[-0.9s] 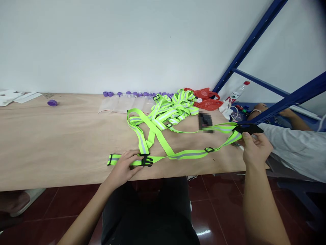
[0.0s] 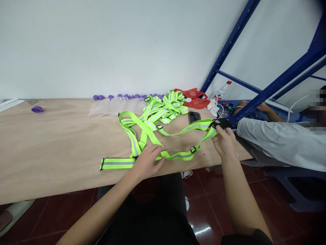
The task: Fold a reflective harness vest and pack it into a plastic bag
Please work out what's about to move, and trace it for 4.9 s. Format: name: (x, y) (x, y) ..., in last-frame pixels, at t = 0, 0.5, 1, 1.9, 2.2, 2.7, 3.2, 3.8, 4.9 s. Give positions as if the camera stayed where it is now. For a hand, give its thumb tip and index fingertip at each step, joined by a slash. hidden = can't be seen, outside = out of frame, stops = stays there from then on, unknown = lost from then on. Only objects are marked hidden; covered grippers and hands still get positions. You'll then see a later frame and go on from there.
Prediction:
left hand: (164, 158)/(168, 153) (174, 147)/(180, 146) (175, 160)/(180, 161) (182, 161)/(186, 158) (182, 161)/(185, 158) (187, 159)/(192, 147) (189, 155)/(197, 150) (195, 161)/(204, 156) (190, 160)/(196, 158)
right hand: (215, 126)/(220, 125) (219, 125)/(222, 130) (214, 142)/(214, 139) (217, 166)/(219, 164) (225, 156)/(225, 153) (218, 148)/(218, 147) (220, 145)/(219, 145) (208, 147)/(214, 143) (204, 151)/(201, 144)

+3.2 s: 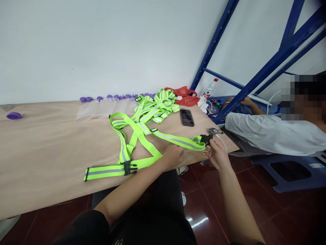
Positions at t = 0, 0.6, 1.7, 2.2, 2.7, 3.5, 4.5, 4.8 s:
left hand: (182, 152)/(189, 146) (188, 157)/(196, 151) (183, 156)/(188, 154) (183, 156)/(186, 155) (184, 158)/(187, 156) (183, 145)/(181, 137) (180, 150)/(186, 148) (177, 143)/(185, 138)
right hand: (209, 140)/(209, 140) (199, 142)/(204, 138) (196, 146)/(192, 140) (194, 141)/(192, 137) (195, 137)/(192, 130) (188, 141)/(181, 133) (192, 138)/(192, 133) (186, 152)/(183, 147)

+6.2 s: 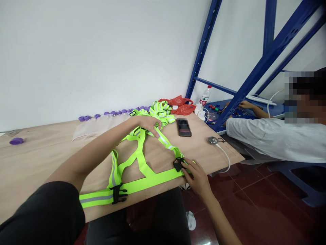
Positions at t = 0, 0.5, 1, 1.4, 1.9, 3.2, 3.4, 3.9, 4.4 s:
neon green reflective harness vest: (141, 161) (139, 159) (138, 157) (139, 156) (142, 159) (132, 158) (133, 158) stops
left hand: (156, 136)/(159, 130) (147, 125)/(150, 124) (155, 110)/(150, 116) (151, 111)/(151, 109) (123, 161)/(128, 155) (123, 195)/(127, 183) (124, 195)/(128, 183) (131, 194)/(131, 181) (100, 205)/(105, 186)
right hand: (183, 168)/(180, 163) (183, 168)/(180, 163) (183, 168)/(180, 163) (183, 168)/(180, 163) (184, 168)/(183, 157) (149, 185)/(148, 176) (148, 186)/(147, 176) (143, 188)/(142, 178) (172, 181)/(169, 167)

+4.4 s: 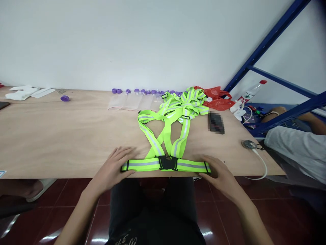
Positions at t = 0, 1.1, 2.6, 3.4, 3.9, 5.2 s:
left hand: (135, 168)/(139, 155) (129, 164)/(131, 151) (127, 163)/(123, 159) (136, 161)/(134, 149) (135, 157)/(133, 148) (133, 154)/(131, 146)
right hand: (200, 170)/(198, 157) (211, 158)/(207, 151) (203, 170)/(209, 177) (165, 172)/(165, 160) unknown

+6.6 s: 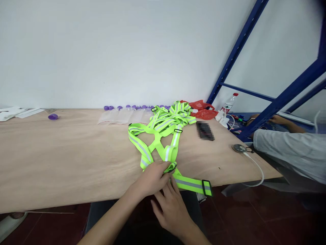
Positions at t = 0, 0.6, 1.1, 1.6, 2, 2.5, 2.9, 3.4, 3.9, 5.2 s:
neon green reflective harness vest: (158, 154) (158, 153) (157, 153) (157, 154) (158, 153) (154, 153) (154, 151) (154, 152) (154, 155) (152, 156)
left hand: (170, 172)/(172, 176) (179, 185)/(176, 168) (166, 183)/(171, 176) (170, 193)/(175, 176) (172, 196)/(177, 175) (169, 196)/(173, 185) (151, 181)/(158, 172) (146, 181)/(152, 177) (139, 185)/(145, 181) (160, 186)/(163, 174)
right hand: (153, 198)/(148, 184) (186, 186)/(178, 179) (180, 183)/(172, 176) (201, 179)/(199, 173) (195, 172)/(189, 167) (155, 173)/(153, 170) (160, 180)/(153, 178) (166, 177)/(157, 168) (169, 184)/(163, 168) (167, 123)/(169, 120)

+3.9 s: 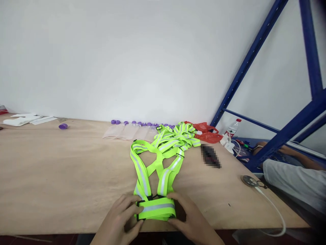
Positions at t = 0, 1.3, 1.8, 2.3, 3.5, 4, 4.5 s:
pile of neon green reflective vests: (177, 137) (179, 135) (183, 134) stops
left hand: (138, 215)/(145, 212) (161, 219)/(165, 204) unknown
right hand: (171, 218)/(166, 196) (171, 144)/(172, 140) (179, 141)/(179, 136) (181, 143)/(186, 145) (155, 136)/(157, 134) (142, 146)/(146, 141) (141, 137)/(142, 134)

